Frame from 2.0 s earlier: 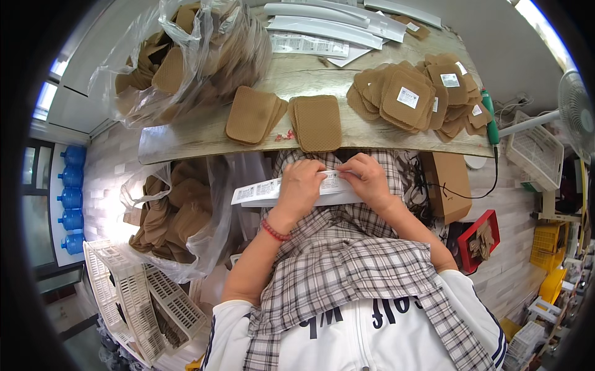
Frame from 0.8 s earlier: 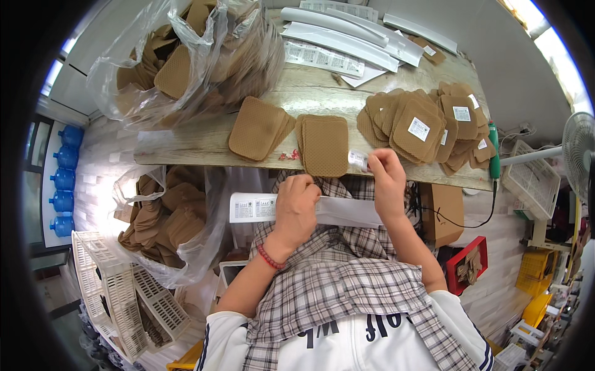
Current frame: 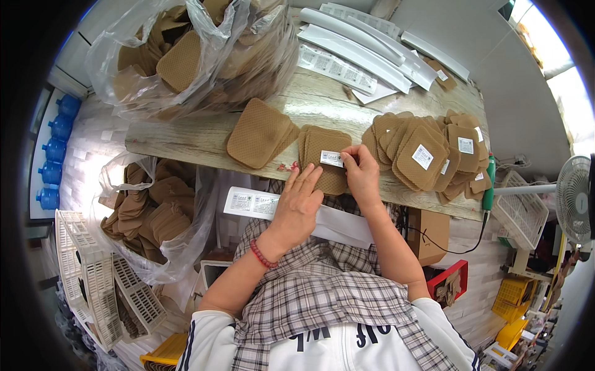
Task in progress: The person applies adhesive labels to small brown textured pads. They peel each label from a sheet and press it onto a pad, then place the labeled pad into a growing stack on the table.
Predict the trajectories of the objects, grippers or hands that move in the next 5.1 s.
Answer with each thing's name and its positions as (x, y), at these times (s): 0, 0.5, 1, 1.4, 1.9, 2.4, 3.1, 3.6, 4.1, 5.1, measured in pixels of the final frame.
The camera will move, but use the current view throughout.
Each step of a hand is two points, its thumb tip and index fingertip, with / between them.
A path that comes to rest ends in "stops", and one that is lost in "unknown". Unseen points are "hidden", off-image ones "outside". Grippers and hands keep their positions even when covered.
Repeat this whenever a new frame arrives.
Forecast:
white label backing sheet: (302, 215) (302, 215) (302, 216) (302, 220) (302, 220) (304, 217) (300, 217) (306, 220) (325, 230) (319, 230)
brown textured pad: (327, 160) (327, 160) (327, 160) (327, 160) (327, 160) (327, 160) (323, 160) (392, 146) (430, 160) (430, 160)
small white printed label: (332, 159) (332, 158) (330, 161) (329, 160) (329, 160) (329, 160) (325, 159) (394, 146) (432, 159) (432, 159)
left hand: (316, 200)/(315, 203) (317, 201)/(316, 202) (314, 202)/(315, 203) (313, 205)/(314, 206) (314, 204)/(312, 206) (313, 201)/(311, 205) (313, 202)/(311, 204) (312, 202)/(311, 203) (329, 220)/(327, 218) (310, 214)/(309, 214)
right hand: (343, 154)/(344, 154) (342, 154)/(345, 154) (340, 155)/(344, 154) (346, 151)/(354, 139) (351, 142)/(353, 142) (334, 148)/(342, 143) (341, 155)/(345, 155) (406, 141)/(431, 124) (335, 228)/(340, 218) (335, 223)/(337, 215)

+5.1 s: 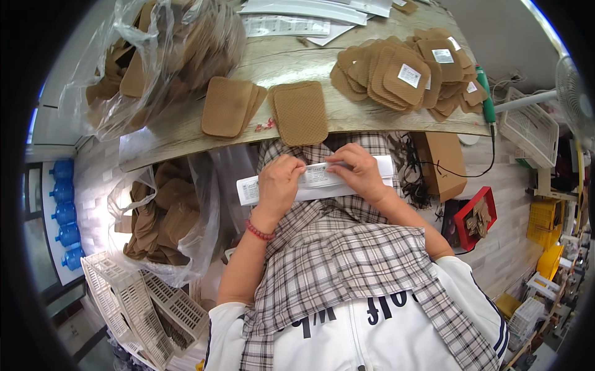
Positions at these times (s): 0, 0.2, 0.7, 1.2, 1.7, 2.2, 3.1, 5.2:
brown textured pad: (301, 115) (301, 115) (301, 115) (301, 115) (301, 115) (301, 115) (301, 115) (397, 76)
small white printed label: (318, 174) (316, 175) (314, 174) (335, 143) (310, 114) (312, 116) (307, 118) (400, 76)
right hand: (331, 170)/(330, 160) (330, 170)/(328, 162) (326, 175)/(328, 173) (350, 136)/(350, 135) (317, 105)/(318, 106) (317, 107)/(319, 106) (313, 108)/(317, 107) (423, 69)/(427, 63)

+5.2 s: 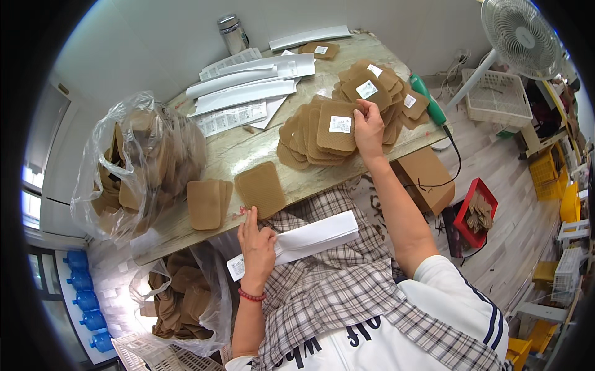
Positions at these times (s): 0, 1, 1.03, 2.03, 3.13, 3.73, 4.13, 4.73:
brown textured pad: (337, 126) (336, 129) (336, 129) (336, 129) (339, 134) (299, 159) (248, 193) (286, 195)
brown textured pad: hidden (261, 192) (261, 192) (281, 185) (389, 141) (328, 155) (294, 176) hidden
brown textured pad: (261, 189) (271, 164) (270, 163) hidden (274, 156) stops
small white printed label: (340, 124) (339, 127) (339, 127) (339, 127) (341, 133) (301, 158) (251, 192) (286, 193)
left hand: (273, 238)/(272, 237) (272, 239)/(271, 236) (272, 239)/(270, 236) (272, 235)/(271, 233) (326, 132)/(318, 132) (284, 160)/(287, 155) (232, 197)/(234, 187) (263, 193)/(265, 190)
right hand: (356, 110)/(358, 101) (265, 170)/(264, 168) (263, 171)/(262, 169) (275, 152)/(272, 154) (412, 125)/(407, 121) (350, 123)/(344, 119) (316, 145)/(311, 148) (305, 162)/(297, 167)

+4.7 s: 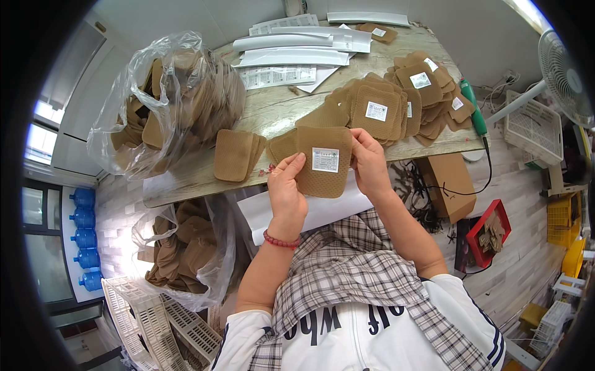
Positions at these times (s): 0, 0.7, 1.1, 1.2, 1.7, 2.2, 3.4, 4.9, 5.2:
brown textured pad: (324, 161) (332, 159) (339, 156) (340, 156) (335, 164) (330, 161) (346, 161) (426, 88) (429, 87)
small white printed label: (324, 160) (334, 157) (342, 155) (342, 155) (337, 162) (333, 159) (349, 157) (426, 86) (429, 85)
left hand: (300, 155)/(302, 152) (311, 160)/(305, 147) (319, 165)/(301, 139) (319, 165)/(302, 139) (315, 151)/(318, 147) (307, 149)/(312, 146) (320, 161)/(327, 150) (291, 192)/(292, 184) (292, 196)/(290, 183)
right hand: (349, 133)/(340, 137) (351, 138)/(351, 136) (359, 135)/(357, 135) (359, 136)/(358, 135) (352, 142)/(351, 140) (348, 142)/(344, 141) (365, 148)/(364, 143) (446, 84)/(446, 89) (445, 81)/(444, 83)

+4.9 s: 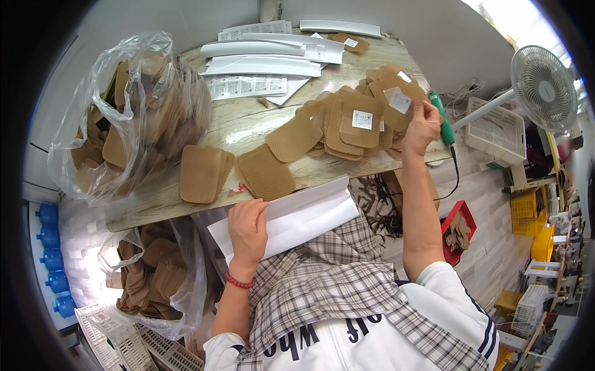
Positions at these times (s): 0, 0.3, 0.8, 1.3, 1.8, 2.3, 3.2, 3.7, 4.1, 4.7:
white label backing sheet: (286, 218) (286, 218) (284, 223) (282, 226) (277, 231) (292, 245) (298, 241) stops
brown textured pad: (294, 137) (294, 137) (292, 139) (285, 125) (266, 170) (271, 169) stops
small white printed label: hidden hidden hidden hidden hidden (266, 251) (282, 239) stops
left hand: (263, 212)/(264, 204) (264, 217)/(262, 203) (269, 225)/(260, 203) (255, 228)/(248, 204) (224, 241)/(224, 231) (244, 273)/(249, 260) (276, 243)/(275, 233) (280, 242)/(279, 232) (280, 237)/(279, 234) (272, 238)/(271, 237)
right hand: (419, 99)/(419, 103) (419, 96)/(417, 97) (310, 131)/(312, 105) (305, 112)/(301, 110) (265, 179)/(261, 170) (288, 253)/(280, 229) (295, 233)/(292, 228) (295, 234)/(291, 228) (298, 236)/(294, 232) (297, 237)/(296, 235)

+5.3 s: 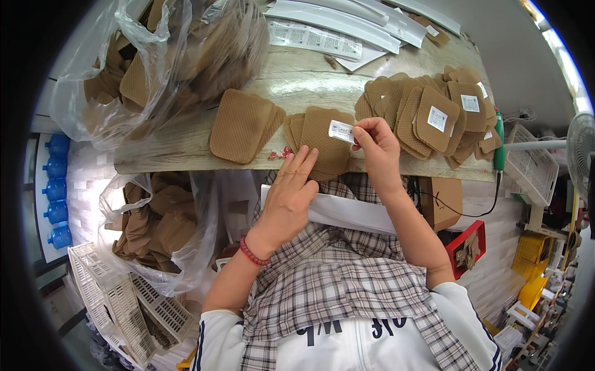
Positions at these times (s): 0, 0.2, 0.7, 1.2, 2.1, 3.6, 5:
small white printed label: (342, 132) (331, 137) (332, 138) (329, 138) (328, 139) (414, 109) (414, 109)
small white printed label: hidden hidden hidden hidden hidden (314, 212) (325, 140)
left hand: (310, 192)/(309, 193) (311, 190)/(309, 190) (308, 188)/(309, 188) (309, 186)/(311, 187) (309, 189)/(310, 190) (311, 204)/(312, 197) (308, 192)/(307, 193)
right hand: (356, 129)/(356, 131) (343, 132)/(345, 131) (342, 132)/(346, 132) (341, 134)/(345, 133) (340, 134)/(344, 134) (331, 199)/(327, 184) (335, 130)/(335, 132)

